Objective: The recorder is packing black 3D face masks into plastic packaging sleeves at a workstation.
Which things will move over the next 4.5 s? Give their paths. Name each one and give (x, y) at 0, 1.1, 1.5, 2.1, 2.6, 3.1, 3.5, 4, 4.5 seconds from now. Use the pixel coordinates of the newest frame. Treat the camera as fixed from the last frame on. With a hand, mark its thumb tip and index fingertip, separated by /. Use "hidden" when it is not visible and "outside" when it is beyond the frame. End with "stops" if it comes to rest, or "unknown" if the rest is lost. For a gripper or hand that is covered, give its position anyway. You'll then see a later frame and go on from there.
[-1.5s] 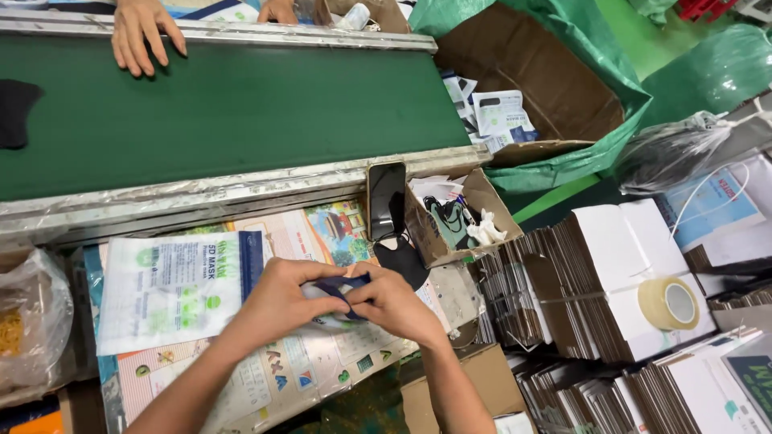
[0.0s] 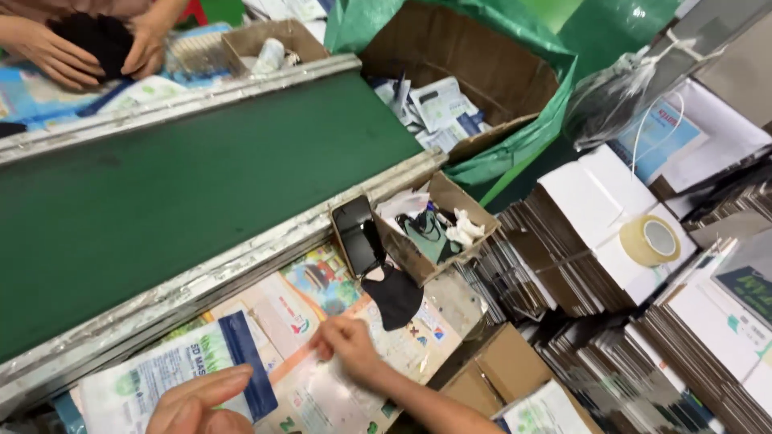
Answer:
stack of black face masks: hidden hidden hidden hidden hidden hidden outside outside (232, 329)
left hand: (202, 404)/(227, 386) (243, 402)/(252, 380) (241, 411)/(251, 385) (245, 419)/(255, 391) outside/(245, 427) (258, 331)/(266, 306) (159, 270)/(121, 238) outside (231, 323)/(232, 293)
right hand: (326, 324)/(320, 340) (265, 367)/(280, 381) (266, 363)/(288, 378) (278, 361)/(289, 367) (276, 352)/(283, 361) (282, 353)/(285, 367) (297, 335)/(303, 358) (297, 346)/(303, 365) (262, 296)/(251, 254)

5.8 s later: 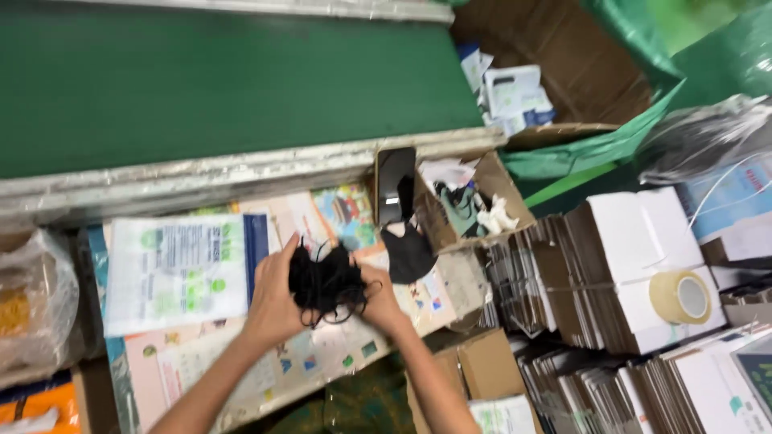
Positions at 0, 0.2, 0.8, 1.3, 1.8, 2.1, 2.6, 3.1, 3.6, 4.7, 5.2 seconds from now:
white and blue mask sleeve: (185, 272) (185, 272) (185, 272) (179, 258) (218, 250) (218, 263) (209, 280) (323, 291) (327, 283) (496, 54) (460, 60)
white and blue mask sleeve: hidden hidden hidden hidden hidden outside outside outside outside (147, 278) (153, 268)
stack of black face masks: (326, 283) (328, 287) (327, 296) (368, 248) (332, 268) (325, 273) (288, 291) (326, 299) hidden hidden hidden
left hand: (325, 306)/(292, 235) (325, 302)/(291, 238) (325, 306)/(332, 252) (267, 239)/(253, 233) (281, 263)/(276, 253) (284, 266)/(281, 253) (297, 261)/(272, 211) (333, 313)/(315, 234) (332, 287)/(330, 266) (283, 281)/(271, 236) (249, 264)/(229, 231)
right hand: (338, 295)/(344, 273) (340, 299)/(345, 279) (327, 301)/(327, 253) (363, 267)/(375, 242) (334, 287)/(347, 252) (323, 287)/(332, 257) (317, 271)/(315, 249) (341, 288)/(350, 276) (353, 283)/(352, 260) (478, 164)/(464, 150) (332, 241)/(320, 234)

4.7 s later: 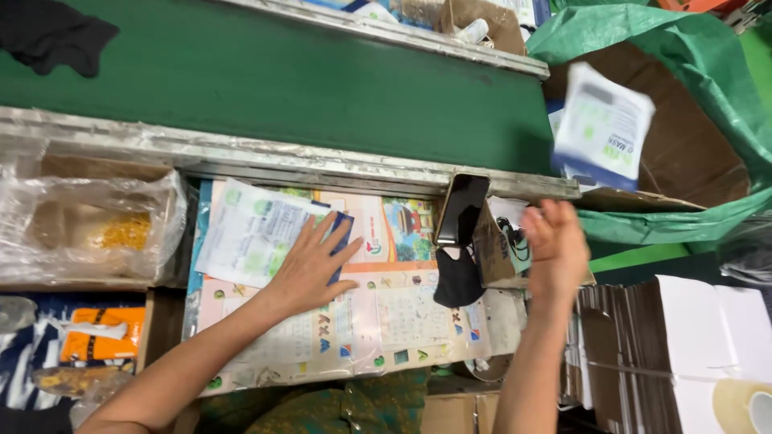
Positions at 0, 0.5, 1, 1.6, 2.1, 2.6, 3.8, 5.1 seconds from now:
white and blue mask sleeve: (602, 127) (565, 125) stops
white and blue mask sleeve: (268, 239) (257, 234) (262, 200) stops
stack of black face masks: hidden (93, 25) (93, 25) (93, 25) (93, 25) (93, 25) hidden (373, 181)
left hand: (353, 279)/(355, 236) (324, 256)/(316, 222) (371, 203)/(372, 186) (382, 223)/(392, 203) stops
right hand: (563, 222)/(551, 206) (407, 255)/(398, 246) (431, 262)/(436, 278) (463, 241)/(456, 260) unknown

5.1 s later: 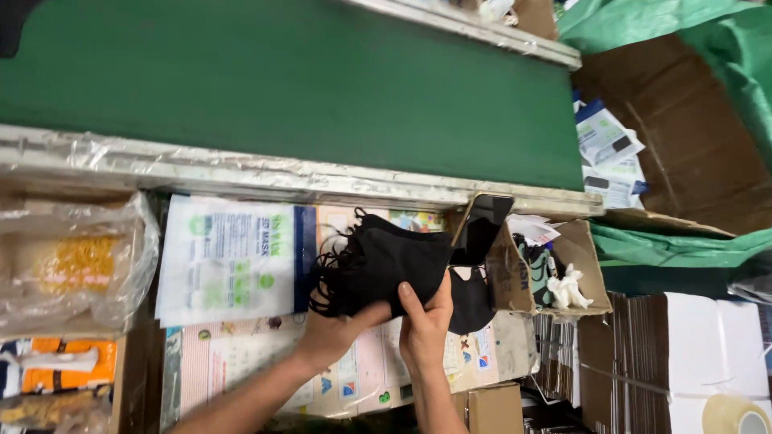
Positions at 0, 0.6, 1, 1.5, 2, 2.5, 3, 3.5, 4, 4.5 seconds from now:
white and blue mask sleeve: (236, 259) (236, 259) (236, 259) (236, 259) (236, 259) (233, 280) (271, 274) (267, 287) (275, 310) (319, 353)
stack of black face masks: (386, 265) (372, 332) (387, 348) (413, 413) outside (424, 363) (395, 313) (388, 324) (410, 404) (427, 411)
left hand: (380, 317)/(380, 289) (370, 351)/(353, 282) (369, 351)/(360, 305) (387, 364)/(400, 310) (383, 377)/(383, 369) (322, 295)/(303, 275) (334, 305)/(326, 291) (326, 299)/(323, 298) (363, 345)/(363, 283) (377, 393)/(398, 338)
right hand: (404, 290)/(427, 257) (386, 327)/(387, 304) (383, 333)/(391, 303) (392, 342)/(405, 294) (389, 373)/(390, 347) (398, 332)/(417, 306) (371, 314)/(377, 297) (366, 325)/(372, 303) (387, 346)/(392, 324) (412, 395)/(410, 375)

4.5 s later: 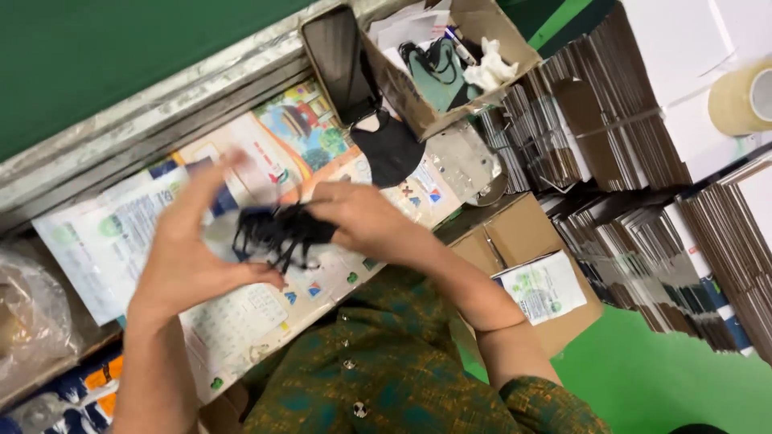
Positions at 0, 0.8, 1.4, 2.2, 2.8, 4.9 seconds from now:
white and blue mask sleeve: (235, 235) (312, 214) (311, 215) (277, 171) outside outside
crumpled white cloth: (490, 66) (490, 66) (490, 66) (490, 66) (512, 63) hidden
left hand: (277, 241)/(266, 183) (315, 207)/(313, 187) (334, 207)/(328, 196) (253, 152)/(252, 135) (225, 150)/(153, 74) outside
right hand: (328, 228)/(316, 212) (343, 217)/(335, 180) (354, 197)/(355, 188) (352, 155)/(366, 146) (487, 78)/(509, 42) unknown

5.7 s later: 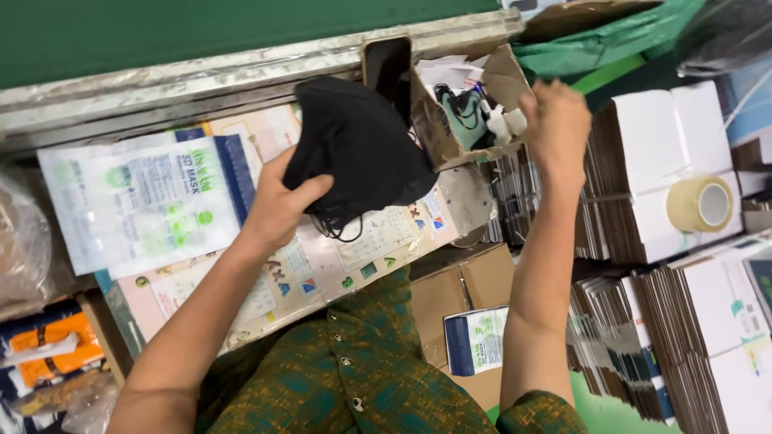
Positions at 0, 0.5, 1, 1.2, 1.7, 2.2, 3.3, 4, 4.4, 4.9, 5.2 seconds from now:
white and blue mask sleeve: (163, 203) (163, 203) (163, 203) (163, 203) (163, 203) (163, 203) (163, 203) (163, 203) (163, 203) (146, 209) (170, 206)
stack of black face masks: (356, 151) (400, 185) (324, 159) (300, 193) (323, 221) (331, 213) (331, 185) (327, 188) (346, 234) (336, 180) (311, 197)
crumpled white cloth: (507, 122) (484, 129) stops
left hand: (326, 181)/(329, 152) (290, 201)/(279, 141) (335, 217)/(327, 178) (304, 212)/(300, 190) (332, 248)/(283, 178) (340, 252)/(291, 176) (337, 226)/(280, 143) (325, 209)/(292, 153) (326, 243)/(333, 231) (234, 186)/(209, 168) (239, 178)/(235, 187)
right hand: (514, 103)/(526, 83) (409, 183)/(417, 125) (347, 177)/(368, 150) (352, 199)/(414, 134) (335, 243)/(337, 200) (343, 237)/(354, 195) (337, 217)/(341, 192) (324, 209)/(339, 158) (329, 213)/(338, 165) (329, 195)/(335, 175) (308, 216)/(316, 181)

